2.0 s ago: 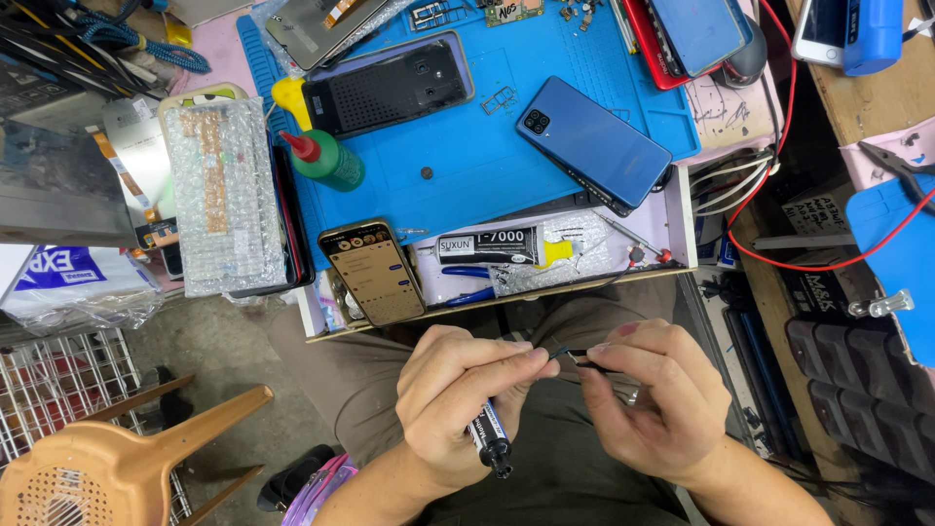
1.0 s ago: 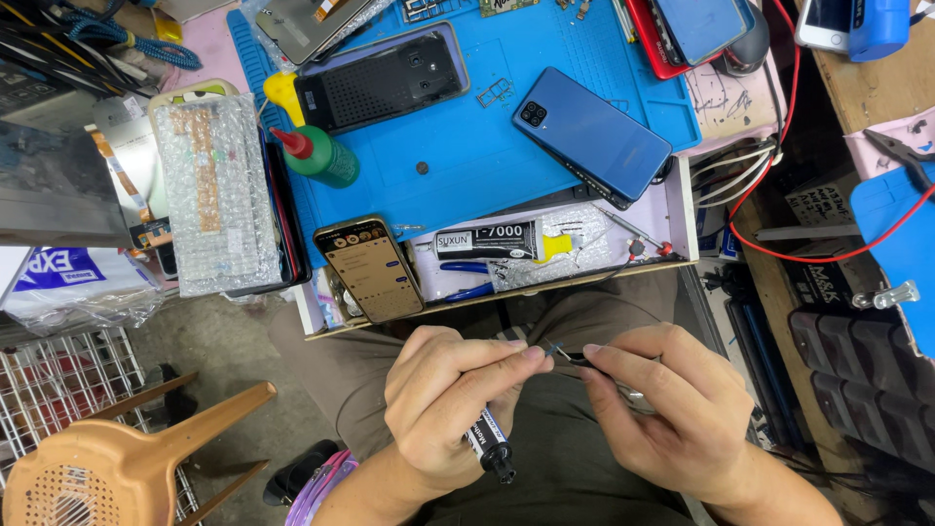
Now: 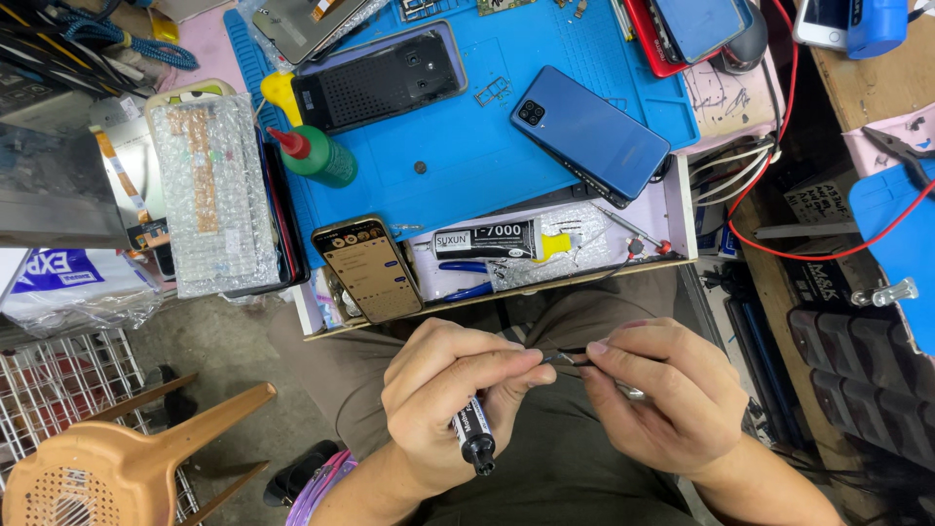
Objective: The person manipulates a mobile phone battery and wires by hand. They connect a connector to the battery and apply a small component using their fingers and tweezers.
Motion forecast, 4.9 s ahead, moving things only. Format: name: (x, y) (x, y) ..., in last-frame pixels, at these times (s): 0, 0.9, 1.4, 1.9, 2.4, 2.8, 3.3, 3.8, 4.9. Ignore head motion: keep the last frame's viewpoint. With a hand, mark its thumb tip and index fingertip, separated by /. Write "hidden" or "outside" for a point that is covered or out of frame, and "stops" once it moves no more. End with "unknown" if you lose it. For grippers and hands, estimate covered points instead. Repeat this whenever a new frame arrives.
black marker pen with white and blue label: (472, 430) (481, 444) (478, 438) (480, 439) (444, 395) (448, 401) (444, 407) (442, 405) (460, 383)
black curved tweezers: (602, 371) (610, 360) (601, 354) (602, 355) (596, 350) (590, 352) (591, 351) (604, 355) (578, 365)
tiny thin blue phone component strip: (557, 359) (558, 359) (549, 357) (548, 355) (550, 366) (554, 374) (551, 370) (549, 365) (527, 360)
left hand: (549, 363)/(529, 352) (544, 369)/(535, 362) (545, 363)/(530, 356) (537, 360)/(529, 354) (530, 363)/(525, 347) (539, 375)/(532, 357) (536, 373)/(528, 358) (530, 361)/(525, 347) (524, 370)/(519, 355)
right hand: (583, 357)/(604, 346) (581, 359)/(597, 344) (590, 359)/(593, 348) (592, 360)/(594, 346) (591, 355)/(593, 339) (586, 360)/(582, 338) (581, 358)/(581, 338) (598, 365)/(595, 338) (535, 368)/(535, 354)

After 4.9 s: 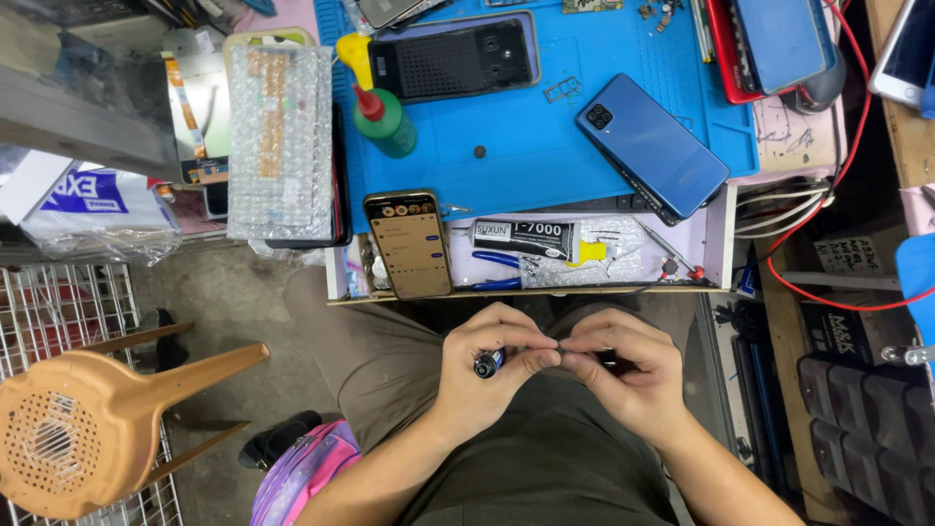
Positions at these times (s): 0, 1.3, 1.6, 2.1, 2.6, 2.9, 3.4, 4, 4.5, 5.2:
black marker pen with white and blue label: (489, 361) (414, 340) (412, 344) (429, 347) (407, 346) (399, 345) (410, 351) (435, 333) (421, 340) (422, 344)
black curved tweezers: (611, 359) (628, 336) (632, 334) (633, 334) (638, 334) stops
tiny thin blue phone component strip: (560, 348) (574, 317) (578, 318) (578, 319) (582, 319) stops
left hand: (556, 357)/(553, 341) (416, 307)/(413, 281) (416, 313)/(416, 286) (428, 319)/(434, 287) (408, 314)/(407, 287) (396, 314)/(394, 288) (409, 317)/(412, 293) (434, 308)/(443, 275) (420, 310)/(426, 278) (418, 316)/(427, 287)
right hand: (566, 357)/(568, 343) (583, 329)/(587, 315) (587, 328)/(592, 314) (587, 329)/(591, 315) (591, 328)/(596, 314) stops

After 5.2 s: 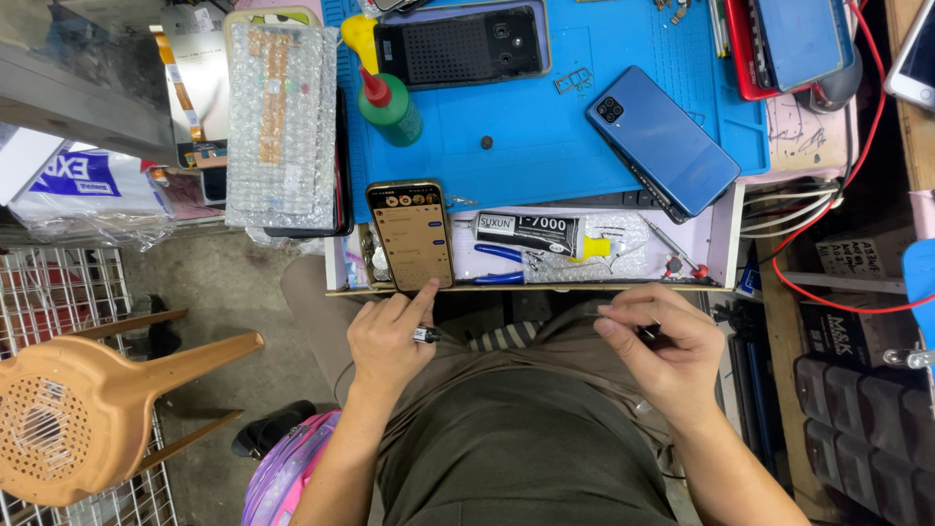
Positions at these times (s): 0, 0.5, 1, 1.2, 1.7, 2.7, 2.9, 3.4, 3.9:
black marker pen with white and blue label: (424, 335) (400, 334) (443, 332) (435, 328) (435, 326) (528, 354) (545, 363) (529, 336) (536, 165)
black curved tweezers: (649, 332) (650, 332) (658, 329) (653, 331) (650, 331) (646, 353) (645, 360) (617, 337) (624, 295)
left hand: (420, 307)/(431, 277) (401, 304)/(409, 273) (442, 300)/(453, 272) (433, 296)/(444, 268) (431, 295)/(442, 265) (587, 331)/(589, 299) (606, 333)/(604, 317) (588, 306)/(590, 297) (554, 162)/(559, 153)
right hand: (601, 325)/(607, 312) (604, 325)/(609, 311) (612, 320)/(620, 307) (611, 321)/(619, 307) (608, 321)/(614, 308) (607, 336)/(616, 318) (612, 342)/(619, 324) (610, 332)/(616, 327) (633, 295)/(639, 277)

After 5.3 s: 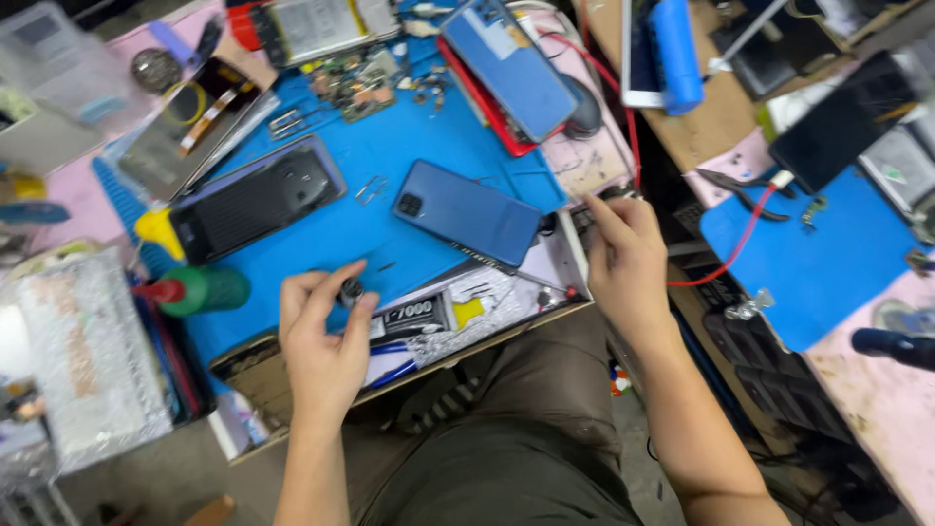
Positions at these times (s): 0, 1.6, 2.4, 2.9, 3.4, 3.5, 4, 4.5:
black marker pen with white and blue label: (349, 292) hidden (450, 406) (458, 419) (460, 421) (460, 421) (471, 419) (528, 369)
right hand: (593, 232)/(585, 204) (614, 420)/(612, 406) (451, 427)/(443, 398) (453, 441)/(449, 409) (455, 444)/(448, 411) (453, 443)/(448, 410) (472, 434)/(467, 404) (520, 390)/(510, 338)

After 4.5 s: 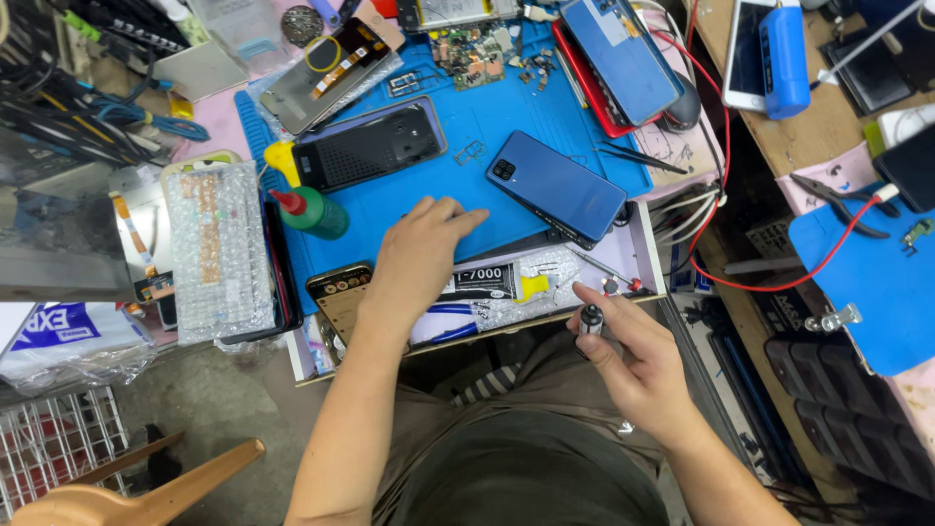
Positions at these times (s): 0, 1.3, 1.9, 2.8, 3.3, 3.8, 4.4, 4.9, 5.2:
black marker pen with white and blue label: (590, 321) (567, 345) (602, 358) (591, 332) (580, 350) (581, 352) (597, 349) (622, 354) (638, 354)
tiny thin blue phone component strip: hidden hidden (531, 346) hidden hidden hidden hidden hidden (570, 369)
left hand: (452, 239)/(480, 215) (474, 250)/(478, 237) (518, 348)/(510, 331) (531, 351)/(524, 346) (524, 351)/(524, 342) (535, 361)/(528, 353) (526, 357)/(515, 346) (547, 368)/(537, 353) (571, 388)/(561, 376)
right hand: (579, 341)/(577, 290) (560, 366)/(550, 322) (592, 379)/(590, 340) (611, 344)/(626, 324) (595, 373)/(688, 324) (571, 370)/(612, 338) (582, 378)/(625, 351) (613, 373)/(654, 352) (611, 386)/(661, 358)

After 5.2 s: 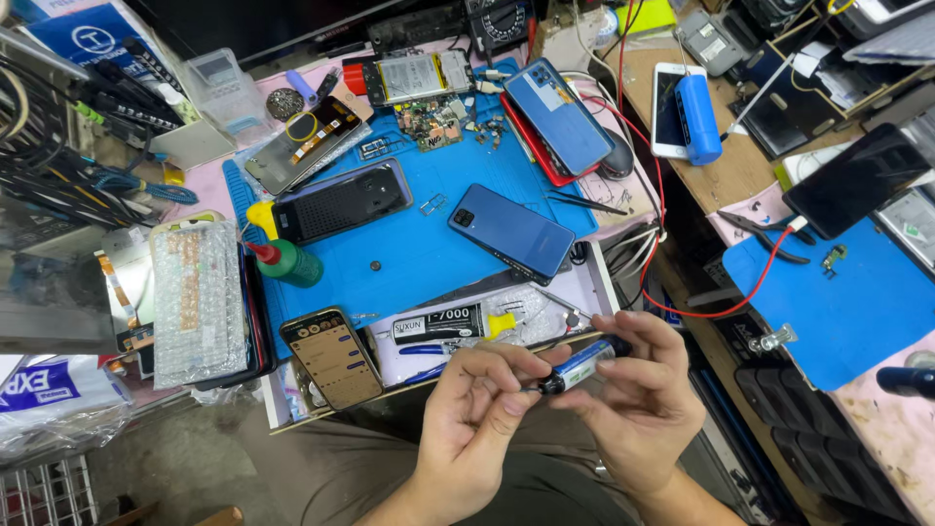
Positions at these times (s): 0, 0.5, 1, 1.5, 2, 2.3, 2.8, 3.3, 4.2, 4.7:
black marker pen with white and blue label: (581, 364) (576, 372) (567, 388) (577, 400) (576, 405) (577, 404) (571, 395) (549, 361) (439, 339) (443, 325)
tiny thin blue phone component strip: (532, 389) (533, 393) (529, 399) (535, 412) (532, 413) (533, 412) hidden hidden hidden hidden
left hand: (522, 396)/(513, 386) (524, 402)/(518, 392) (523, 406)/(514, 395) (522, 416)/(518, 407) (519, 417)/(514, 407) (517, 415)/(515, 410) (517, 404)/(517, 402) (536, 400)/(530, 398) (440, 356)/(433, 351) (448, 341)/(439, 334)
right hand: (564, 398)/(604, 368) (563, 403)/(602, 375) (565, 417)/(597, 380) (572, 428)/(611, 397) (573, 430)/(612, 405) (571, 429)/(605, 404) (566, 413)/(590, 383) (584, 384)/(600, 341) (585, 212)/(583, 196) (521, 345)/(517, 338)

